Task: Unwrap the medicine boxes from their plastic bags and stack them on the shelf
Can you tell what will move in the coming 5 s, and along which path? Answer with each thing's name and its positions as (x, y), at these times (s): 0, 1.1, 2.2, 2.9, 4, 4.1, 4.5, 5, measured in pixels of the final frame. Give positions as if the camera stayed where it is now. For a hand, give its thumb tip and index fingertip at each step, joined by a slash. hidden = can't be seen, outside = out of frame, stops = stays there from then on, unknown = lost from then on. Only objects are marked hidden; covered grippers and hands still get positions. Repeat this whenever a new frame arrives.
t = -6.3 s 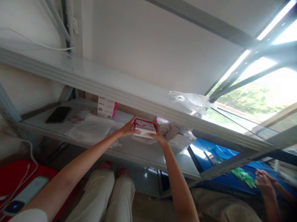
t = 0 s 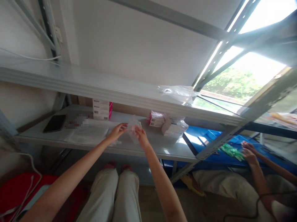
clear plastic bag: (133, 129) (143, 130) (135, 139) (134, 139) (134, 140) (134, 140) (135, 137) (138, 140)
left hand: (127, 129)/(128, 125) (125, 130)/(124, 132) (123, 124)/(122, 124) (123, 125)/(122, 124) (127, 142)/(128, 143) (126, 141)/(127, 142) (115, 139)/(113, 140) (120, 147)/(125, 146)
right hand: (136, 128)/(135, 127) (167, 125)/(166, 125) (155, 130)/(157, 131) (155, 133)/(157, 131) (141, 141)/(141, 143) (142, 141)/(142, 143) (156, 143)/(158, 144) (156, 151)/(157, 150)

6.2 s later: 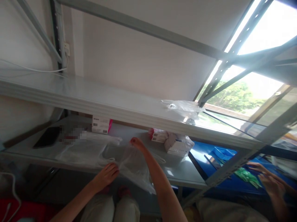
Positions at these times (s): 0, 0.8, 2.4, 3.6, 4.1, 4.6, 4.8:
clear plastic bag: (134, 165) (124, 165) (131, 162) (129, 168) (128, 167) (94, 150) (85, 151)
left hand: (115, 173)/(119, 172) (124, 141)/(122, 143) (113, 169)/(112, 176) (114, 177)/(115, 184) (111, 177)/(113, 185) (68, 156)/(72, 161) (59, 155)/(63, 160)

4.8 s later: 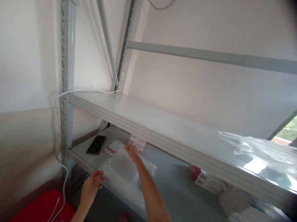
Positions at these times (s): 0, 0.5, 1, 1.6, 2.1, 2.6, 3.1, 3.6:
left hand: (104, 171)/(104, 175) (101, 171)/(101, 176) (124, 162)/(128, 155) (125, 169)/(125, 159) (124, 169)/(125, 161) (124, 168)/(125, 159) (122, 167)/(125, 159) (119, 165)/(118, 156)
right hand: (127, 147)/(127, 147) (125, 149)/(125, 147) (122, 152)/(122, 145) (135, 161)/(135, 154) (129, 162)/(126, 155) (119, 154)/(119, 148) (114, 179)/(119, 163) (128, 193)/(131, 178)

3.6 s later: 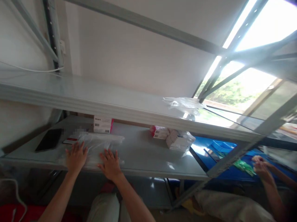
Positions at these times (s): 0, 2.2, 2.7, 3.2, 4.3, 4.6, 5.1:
white and pink medicine boxes: hidden hidden (149, 148) (140, 154) (144, 153) (144, 153) (143, 150)
clear plastic bag: hidden hidden (148, 142) (137, 147) (144, 147) (146, 152) (144, 150)

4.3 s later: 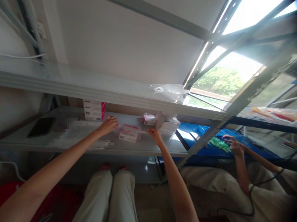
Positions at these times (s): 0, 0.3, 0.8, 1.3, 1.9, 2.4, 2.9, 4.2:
clear plastic bag: (130, 129) (131, 132) (131, 133) (130, 135) (127, 139) stops
left hand: (119, 127)/(117, 127) (125, 132)/(129, 129) (122, 138)/(123, 140) (122, 134)/(122, 134) (120, 137)/(127, 126) (123, 137)/(126, 123) unknown
right hand: (148, 130)/(146, 132) (135, 132)/(130, 130) (136, 139)/(132, 138) (138, 136)/(137, 137) (132, 136)/(135, 126) (134, 137)/(135, 127) (139, 134)/(138, 129) (131, 138)/(136, 125)

